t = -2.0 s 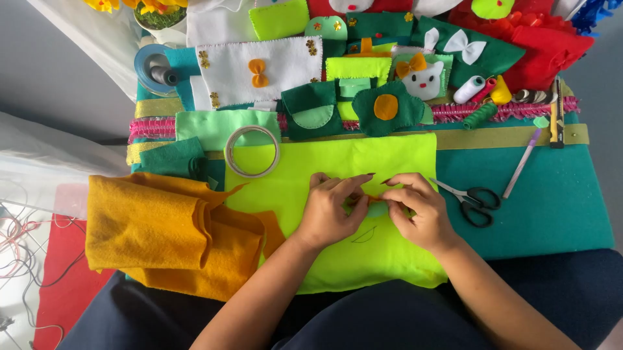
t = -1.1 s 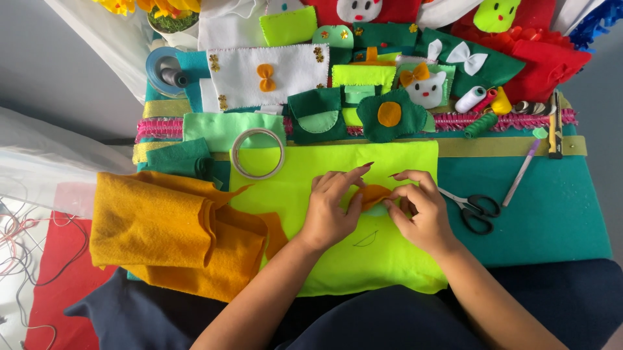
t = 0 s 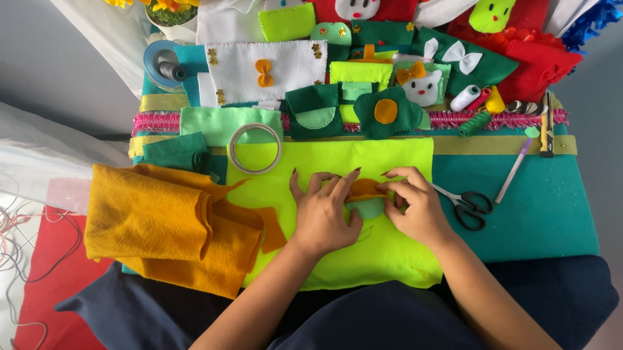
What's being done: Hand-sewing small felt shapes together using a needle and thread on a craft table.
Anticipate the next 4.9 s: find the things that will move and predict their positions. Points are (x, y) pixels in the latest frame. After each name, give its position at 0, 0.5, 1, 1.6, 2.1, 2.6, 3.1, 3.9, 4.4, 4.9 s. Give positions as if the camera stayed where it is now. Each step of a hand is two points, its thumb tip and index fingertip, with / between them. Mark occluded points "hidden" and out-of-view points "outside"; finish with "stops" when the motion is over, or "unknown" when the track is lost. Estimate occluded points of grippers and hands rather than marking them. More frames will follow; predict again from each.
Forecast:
orange and mint folded felt circles: (367, 195) (364, 192) (365, 196) (366, 199) (366, 199) (369, 206) (381, 190) (368, 192) (367, 195) (362, 195)
left hand: (351, 216)/(356, 174) (363, 211)/(353, 167) (352, 210)/(340, 163) (304, 180)/(298, 157) (340, 191)/(344, 188) (352, 202)/(348, 197) (350, 203)/(357, 190) (358, 209)/(362, 190) (363, 204)/(356, 201) (364, 207)/(360, 199)
right hand: (388, 197)/(379, 187) (369, 205)/(370, 188) (386, 189)/(388, 176) (427, 171)/(441, 156) (426, 169)/(421, 166) (385, 190)/(387, 188) (409, 183)/(399, 187) (389, 191)/(385, 192) (384, 194)/(382, 194) (374, 203)/(375, 200)

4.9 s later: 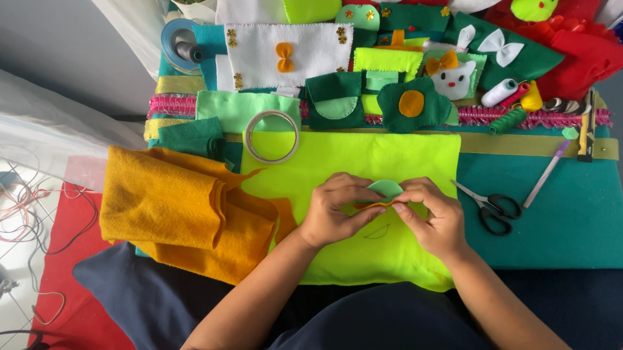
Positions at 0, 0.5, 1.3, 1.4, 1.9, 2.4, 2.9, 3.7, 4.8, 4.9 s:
orange and mint folded felt circles: (384, 193) (384, 208) (384, 199) (391, 196) (384, 180) (401, 195) (395, 197) (387, 199) (384, 191) (384, 191)
left hand: (384, 206)/(380, 197) (382, 204)/(383, 190) (380, 198)/(382, 195) (379, 195)/(380, 189) (368, 182)/(369, 177) (380, 197)/(384, 190) (382, 195)/(363, 170) (377, 199)/(378, 195) stops
right hand: (394, 201)/(396, 199) (397, 197)/(397, 199) (394, 201)/(392, 196) (399, 202)/(405, 181) (423, 190)/(420, 176) (408, 190)/(410, 178) (401, 195)/(406, 195) (394, 204)/(391, 191) (392, 200)/(398, 178) (392, 199)/(398, 178)

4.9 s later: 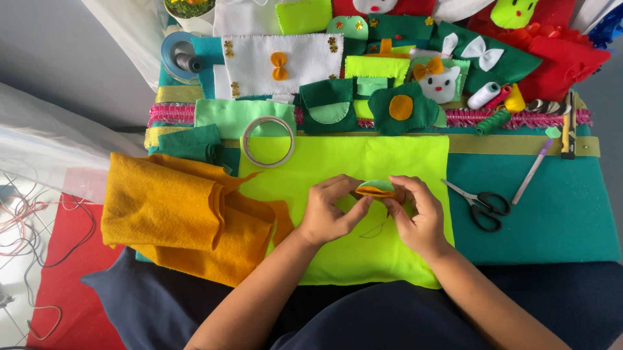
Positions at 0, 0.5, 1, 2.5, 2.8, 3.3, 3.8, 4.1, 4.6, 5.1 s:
orange and mint folded felt circles: (376, 190) (375, 189) (368, 185) (317, 172) (337, 172) (366, 190) (373, 193) stops
sewing needle: (371, 230) (371, 230) (371, 230) (371, 230) (371, 230) (371, 230) (401, 201) (378, 200) (372, 192) (370, 189)
left hand: (371, 196)/(370, 191) (364, 187)/(365, 179) (353, 178)/(363, 176) (318, 159)/(319, 167) (328, 162)/(335, 161) (341, 175)/(348, 173) (358, 198)/(356, 203) (372, 209)/(373, 192) (364, 181)/(365, 186) (361, 180)/(363, 187)
right hand: (385, 199)/(389, 178) (385, 194)/(383, 178) (378, 197)/(383, 194) (424, 198)/(411, 181) (383, 203)/(382, 201) (372, 230)/(380, 226) (405, 202)/(404, 201) (386, 204)/(387, 202) (381, 197)/(378, 190) (387, 198)/(385, 201)

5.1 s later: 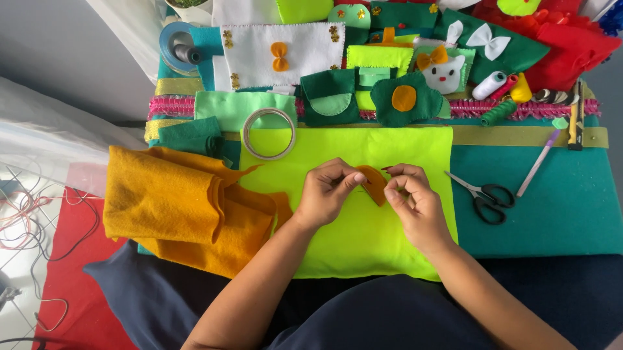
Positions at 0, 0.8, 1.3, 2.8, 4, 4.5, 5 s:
sewing needle: (370, 181) (372, 198) (360, 177) (366, 188) (359, 187) (367, 190) (363, 196)
left hand: (362, 172)/(364, 179) (364, 179)/(364, 188) (346, 164)/(348, 176) (362, 183)/(355, 193) (362, 180)/(355, 197) (358, 188)/(346, 202) (361, 186)/(355, 202)
right hand: (388, 190)/(386, 193) (383, 193)/(385, 200) (428, 182)/(424, 187) (422, 164)/(422, 170) (561, 113)/(565, 109) (498, 81)/(514, 55) (532, 106)/(533, 94)

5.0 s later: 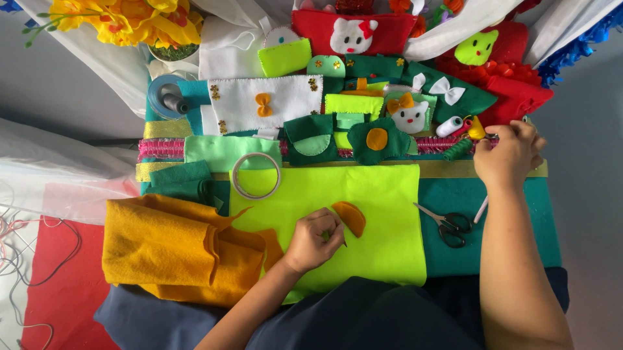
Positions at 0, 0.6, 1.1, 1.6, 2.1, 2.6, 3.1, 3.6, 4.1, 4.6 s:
yellow thread spool: (476, 129) (477, 128) (409, 193) (398, 202) (392, 198) (374, 237) stops
sewing needle: (343, 238) (338, 237) (341, 235) (348, 227) (349, 222) (356, 226) (351, 228) (353, 222) (365, 224) (365, 224)
left hand: (341, 225)/(336, 240) (337, 219)/(333, 236) (340, 222)/(340, 225) (343, 219)/(345, 217) (348, 223)/(349, 220) (354, 223)/(355, 219) (343, 228)/(352, 223) (343, 220)/(338, 202) (364, 225)/(363, 223) (365, 223)/(363, 221)
right hand: (484, 143)/(485, 133) (472, 132)/(480, 127) (413, 192)/(419, 189) (430, 202)/(428, 197) (392, 199)/(394, 199) (389, 214)/(389, 218) (428, 202)/(426, 201) (383, 211)/(379, 192) (372, 213)/(368, 214) (371, 222)/(369, 226)

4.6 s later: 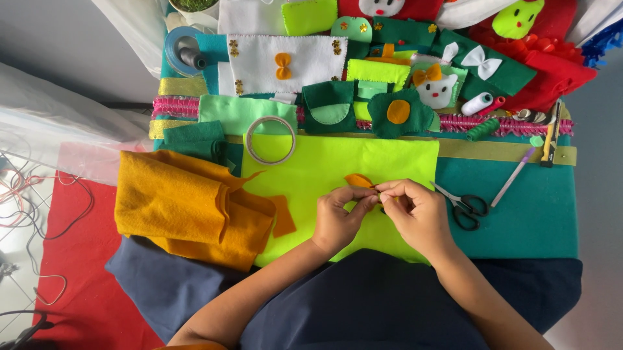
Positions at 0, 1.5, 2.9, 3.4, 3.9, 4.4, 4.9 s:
black-handled scissors: (459, 205) (459, 205) (459, 205) (459, 205) (459, 205) (436, 180) (343, 148)
sewing needle: (378, 195) (371, 191) (288, 278) (230, 332) (174, 348) outside outside
left hand: (378, 195)/(376, 192) (364, 195)/(365, 196) (303, 260)/(308, 270) (264, 304)/(241, 314) (164, 283)/(183, 276) (154, 326)/(200, 313) (154, 340)/(197, 337)
right hand: (385, 193)/(382, 197) (415, 169)/(411, 171) (340, 161)/(342, 162) (359, 140)/(354, 120) (459, 218)/(470, 196) (439, 192)/(449, 167) (349, 151)/(355, 135)

